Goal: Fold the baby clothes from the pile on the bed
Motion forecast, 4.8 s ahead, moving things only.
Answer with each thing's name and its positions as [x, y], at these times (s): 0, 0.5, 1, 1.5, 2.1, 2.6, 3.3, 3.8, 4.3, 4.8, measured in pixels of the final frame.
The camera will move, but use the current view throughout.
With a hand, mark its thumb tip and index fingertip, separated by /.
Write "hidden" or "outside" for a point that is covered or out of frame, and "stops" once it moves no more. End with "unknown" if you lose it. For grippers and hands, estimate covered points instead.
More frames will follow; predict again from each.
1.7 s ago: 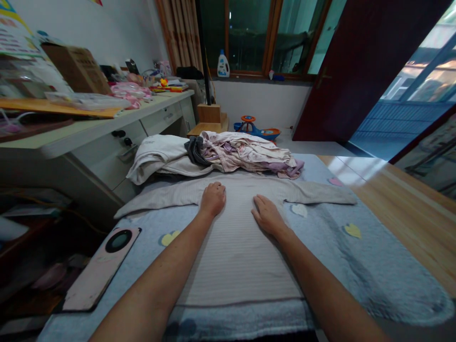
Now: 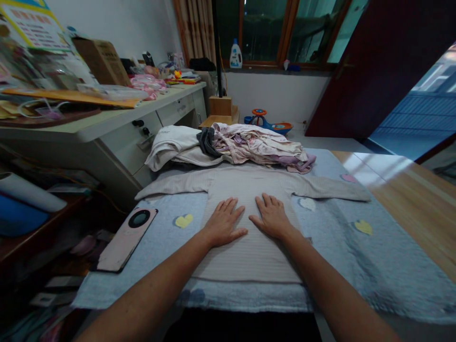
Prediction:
left hand: [246, 231]/[244, 209] [243, 232]/[242, 215] [247, 241]/[249, 221] [252, 250]/[259, 238] [260, 276]/[259, 237] [251, 264]/[252, 234] [250, 279]/[252, 236] [260, 277]/[260, 238] [256, 279]/[257, 240] [228, 254]/[233, 233]
right hand: [251, 216]/[256, 199] [253, 227]/[254, 214] [269, 224]/[269, 210] [271, 231]/[264, 227] [267, 251]/[264, 228] [267, 248]/[264, 231] [262, 278]/[258, 237] [267, 271]/[262, 236] [284, 253]/[278, 232] [288, 254]/[283, 233]

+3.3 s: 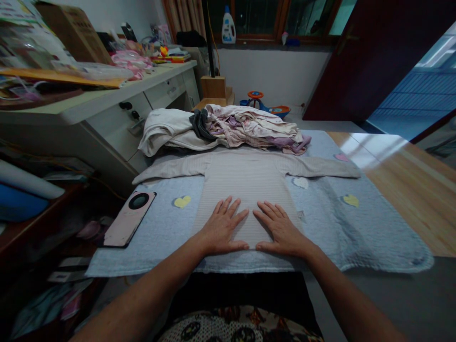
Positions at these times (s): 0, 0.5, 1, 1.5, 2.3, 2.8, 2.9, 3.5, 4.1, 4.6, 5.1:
left hand: [246, 247]/[248, 212] [255, 246]/[255, 214] [252, 247]/[253, 216] [225, 228]/[230, 210] [213, 213]/[213, 204] [221, 209]/[232, 202] [222, 209]/[232, 204] [239, 189]/[238, 185] [240, 183]/[240, 174] [240, 163]/[238, 157] [238, 162]/[236, 155]
right hand: [257, 247]/[253, 213] [262, 241]/[258, 212] [277, 225]/[272, 208] [281, 226]/[277, 209] [262, 206]/[262, 203] [240, 187]/[237, 188] [245, 182]/[242, 183] [250, 176]/[248, 176] [250, 174]/[252, 166] [254, 173]/[254, 166] [246, 176]/[244, 168]

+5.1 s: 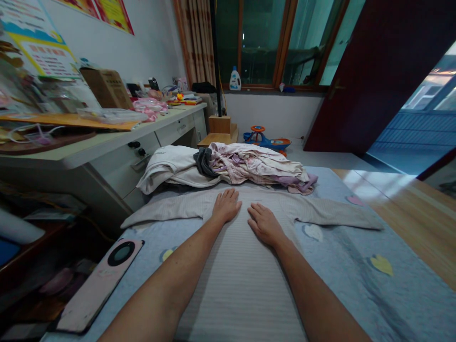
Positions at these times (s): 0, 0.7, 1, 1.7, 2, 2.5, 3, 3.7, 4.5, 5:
right hand: [249, 221]/[247, 210] [252, 205]/[252, 199] [253, 205]/[255, 194] [253, 202]/[257, 191] [252, 204]/[249, 197] [253, 201]/[257, 190] [263, 200]/[268, 193] [253, 201]/[254, 192] stops

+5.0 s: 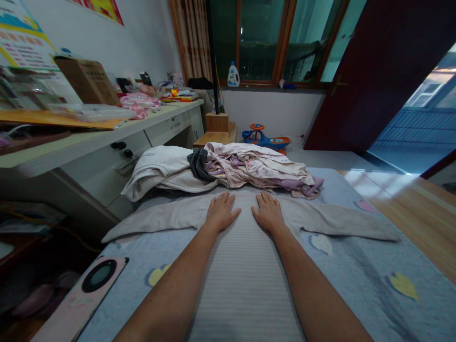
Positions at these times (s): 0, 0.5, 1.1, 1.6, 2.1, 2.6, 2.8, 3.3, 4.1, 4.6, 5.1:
right hand: [254, 207]/[256, 196] [251, 210]/[246, 208] [247, 212]/[242, 210] [245, 211]/[243, 201] [253, 204]/[256, 199] [255, 205]/[257, 194] [255, 204]/[258, 194] [253, 206]/[254, 196] [261, 205]/[262, 196] [267, 205]/[271, 198] [268, 204]/[272, 195]

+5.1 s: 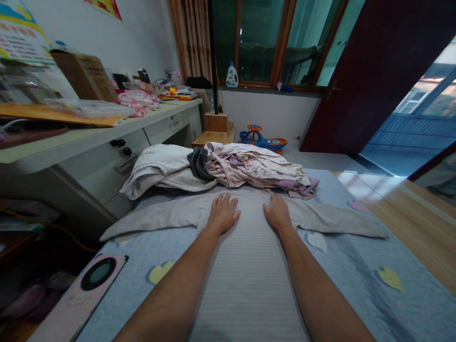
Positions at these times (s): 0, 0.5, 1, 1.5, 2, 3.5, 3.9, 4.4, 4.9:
right hand: [266, 203]/[270, 195] [271, 207]/[270, 203] [272, 208]/[271, 201] [275, 206]/[273, 198] [290, 210]/[282, 205] [302, 219]/[298, 209] [304, 214]/[302, 206] [285, 210]/[285, 202] [286, 211]/[289, 203]

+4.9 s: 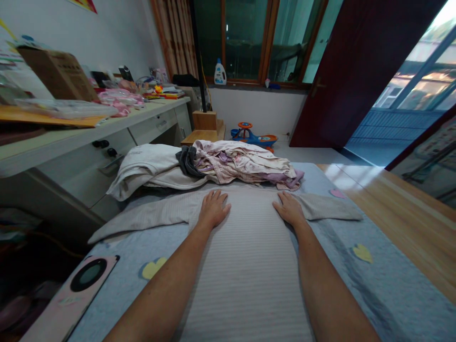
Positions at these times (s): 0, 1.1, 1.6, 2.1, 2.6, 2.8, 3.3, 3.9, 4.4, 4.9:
right hand: [275, 202]/[277, 195] [258, 200]/[263, 193] [264, 201]/[267, 193] [246, 204]/[248, 195] stops

